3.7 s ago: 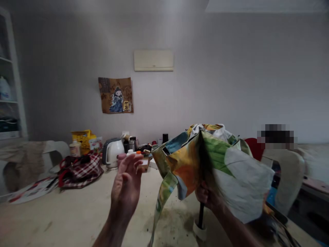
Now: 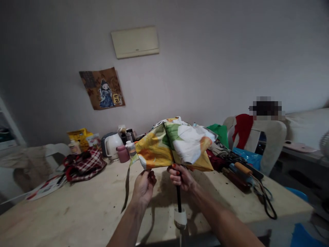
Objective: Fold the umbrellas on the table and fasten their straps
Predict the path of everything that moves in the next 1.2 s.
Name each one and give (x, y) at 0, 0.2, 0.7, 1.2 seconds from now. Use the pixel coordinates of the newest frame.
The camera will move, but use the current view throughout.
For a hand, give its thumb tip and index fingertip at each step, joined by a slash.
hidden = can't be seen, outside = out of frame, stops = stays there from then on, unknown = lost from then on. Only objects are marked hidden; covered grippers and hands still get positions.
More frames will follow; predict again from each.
yellow, green and white floral folding umbrella: (174, 148) (174, 148) (176, 148) (184, 148)
left hand: (153, 171)/(151, 171) (147, 169)/(146, 172) (164, 142)/(160, 140) (169, 154)/(168, 152)

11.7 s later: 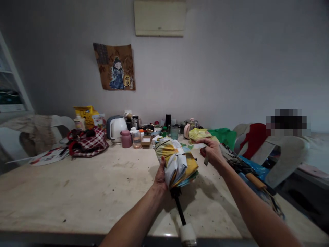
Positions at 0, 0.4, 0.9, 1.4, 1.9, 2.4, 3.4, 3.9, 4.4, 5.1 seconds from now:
yellow, green and white floral folding umbrella: (175, 165) (175, 165) (174, 165) (173, 165) (174, 166) (173, 165) (176, 171) (191, 159) (202, 161) (193, 150)
right hand: (202, 149)/(196, 144) (189, 160)/(188, 161) (195, 150)/(196, 148) (188, 151)/(183, 162) (184, 158)/(183, 155) (187, 155)/(188, 156) (174, 158)/(170, 153) (191, 151)/(194, 148) (212, 152)/(205, 151) (189, 142)/(201, 134)

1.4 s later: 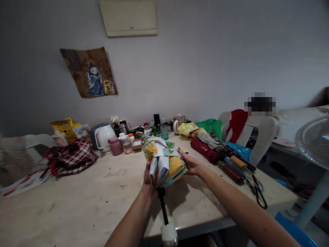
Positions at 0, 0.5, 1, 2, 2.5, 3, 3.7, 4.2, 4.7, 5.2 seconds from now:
yellow, green and white floral folding umbrella: (163, 163) (164, 164) (163, 163) (165, 169) (179, 154) (189, 154) (177, 146) (173, 146) (174, 150) (162, 148)
left hand: (153, 157)/(162, 156) (155, 159)/(161, 158) (156, 158)/(163, 157) (167, 167)/(168, 163) (180, 170)/(173, 161) (188, 182)/(188, 172) (188, 164)/(177, 148) (181, 161)/(175, 154) (181, 164)/(179, 155) (172, 159)/(167, 156)
right hand: (176, 147)/(173, 158) (173, 155)/(173, 152) (176, 151)/(178, 152) (161, 157)/(157, 153) (178, 146)/(180, 144) (196, 144)/(191, 143) (172, 139)/(183, 129) (166, 138)/(178, 124) unknown

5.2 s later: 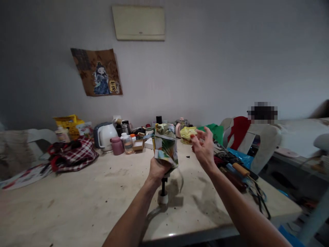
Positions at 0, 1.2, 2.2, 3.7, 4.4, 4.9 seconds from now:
yellow, green and white floral folding umbrella: (166, 151) (170, 157) (177, 161) (179, 161) (159, 162) (164, 164)
left hand: (175, 162)/(170, 159) (177, 169)/(176, 163) (186, 180)/(183, 172) unknown
right hand: (189, 137)/(199, 127) (167, 156)/(166, 144) (172, 150)/(180, 129) (174, 156)/(173, 146) (170, 158)/(169, 159) (178, 155)/(181, 159)

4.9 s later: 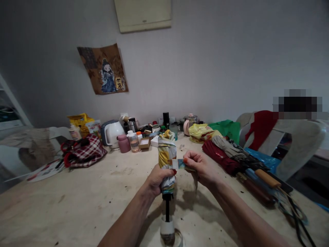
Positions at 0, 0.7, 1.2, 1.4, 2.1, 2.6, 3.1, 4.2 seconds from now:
yellow, green and white floral folding umbrella: (168, 168) (174, 185) (181, 166) (177, 166) (182, 168) (171, 160) (171, 163) (171, 165)
left hand: (176, 173)/(174, 168) (165, 190)/(183, 195) (189, 186)/(183, 170) (185, 183)/(181, 173) (182, 187)/(186, 179) (179, 171)/(173, 163) (174, 173)/(177, 168) (170, 172)/(177, 174)
right hand: (184, 159)/(188, 164) (179, 180)/(171, 173) (180, 163)/(179, 156) (181, 165)/(178, 159) (181, 168)/(178, 162) (174, 161)/(176, 160) (184, 158)/(185, 162) (182, 156)/(179, 163)

